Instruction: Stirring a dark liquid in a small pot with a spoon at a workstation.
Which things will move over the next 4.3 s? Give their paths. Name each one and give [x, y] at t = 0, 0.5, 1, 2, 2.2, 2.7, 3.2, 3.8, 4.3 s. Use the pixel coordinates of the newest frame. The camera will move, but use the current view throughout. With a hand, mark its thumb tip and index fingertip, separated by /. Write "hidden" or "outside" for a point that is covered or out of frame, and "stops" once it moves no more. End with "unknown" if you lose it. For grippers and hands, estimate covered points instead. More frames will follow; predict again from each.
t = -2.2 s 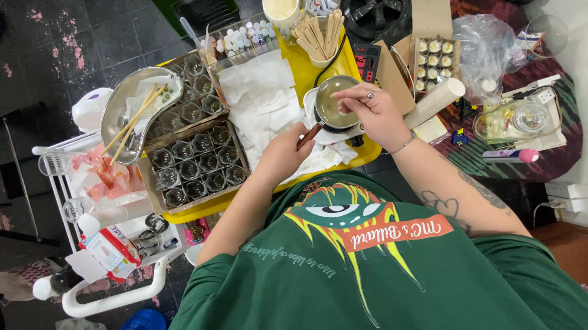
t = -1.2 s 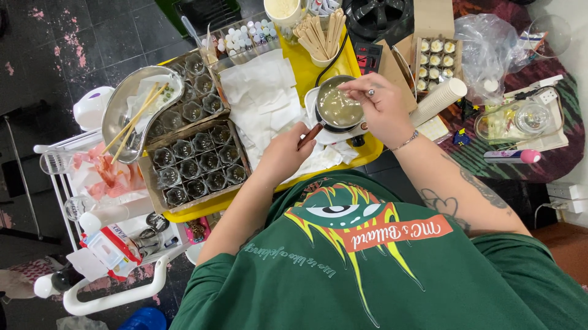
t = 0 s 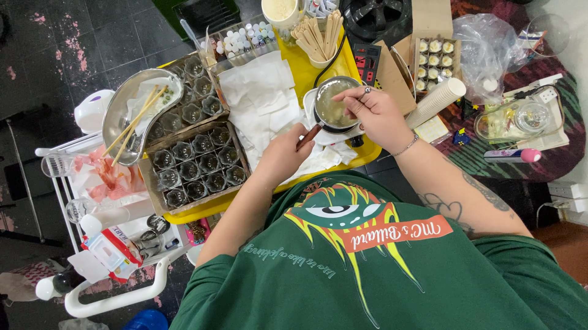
small metal spoon: [341, 106] [351, 99] [341, 95] [355, 105] [347, 113] [351, 109] [345, 105] [337, 104] [338, 107]
right hand: [348, 101]/[337, 103] [356, 96]/[346, 92] [354, 93]/[343, 90] [370, 97]/[359, 96] [363, 106]/[351, 111] [362, 104]/[353, 106] [356, 109]/[344, 104] [349, 110]/[334, 101] [350, 103]/[340, 105]

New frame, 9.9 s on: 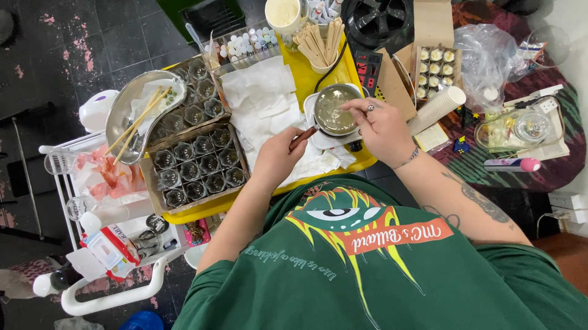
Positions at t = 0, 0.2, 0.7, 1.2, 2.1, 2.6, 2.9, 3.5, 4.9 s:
small metal spoon: [347, 110] [335, 119] [346, 108] [347, 111] [351, 111] [341, 110] [343, 114] stops
right hand: [353, 110]/[344, 108] [342, 122]/[333, 120] [353, 108]/[345, 103] [357, 108]/[350, 108] [360, 112]/[352, 108] [349, 108]/[341, 108] [350, 111]/[342, 110] [355, 107]/[348, 109] [354, 113]/[346, 112]

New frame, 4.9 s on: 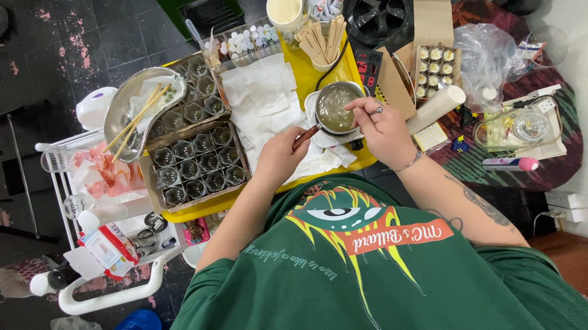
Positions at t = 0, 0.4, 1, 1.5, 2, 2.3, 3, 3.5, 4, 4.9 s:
small metal spoon: [348, 112] [349, 108] [342, 113] [345, 114] [352, 109] [342, 118] [338, 117] [352, 113] stops
right hand: [357, 111]/[348, 111] [358, 105]/[352, 107] [351, 110]/[343, 112] [351, 115]/[342, 112] [364, 105]/[357, 105] [351, 115]/[344, 120] [347, 117]/[341, 120] [360, 108]/[352, 112] stops

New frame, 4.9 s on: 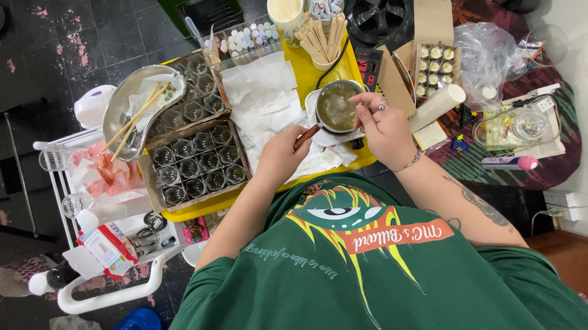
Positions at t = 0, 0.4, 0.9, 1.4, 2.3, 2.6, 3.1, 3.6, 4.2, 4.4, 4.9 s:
small metal spoon: [353, 109] [348, 109] [341, 114] [348, 115] [344, 106] [354, 107] [346, 108] [337, 112] [334, 117] [345, 109] [335, 113]
right hand: [361, 108]/[354, 108] [360, 107]/[352, 109] [353, 111]/[346, 112] [356, 116]/[349, 116] [352, 105]/[345, 107] [362, 104]/[356, 106] [356, 107]/[348, 105] [347, 111]/[340, 113] [342, 116]/[335, 119] [355, 107]/[347, 107] [344, 110]/[337, 113]

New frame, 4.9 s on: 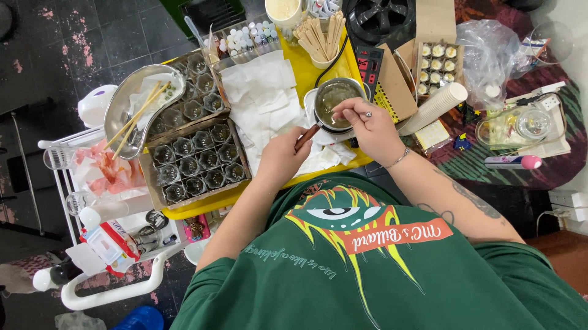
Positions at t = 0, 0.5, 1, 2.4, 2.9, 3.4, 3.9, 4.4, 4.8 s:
small metal spoon: [336, 113] [345, 115] [354, 110] [354, 104] [349, 106] [342, 111] [356, 112] [358, 105] [338, 117]
right hand: [345, 110]/[338, 113] [354, 113]/[347, 116] [365, 107]/[358, 107] [361, 101]/[355, 100] [358, 104]/[351, 105] [353, 108]/[346, 108] [367, 108]/[359, 109] [369, 99]/[364, 103] [346, 115]/[341, 120]

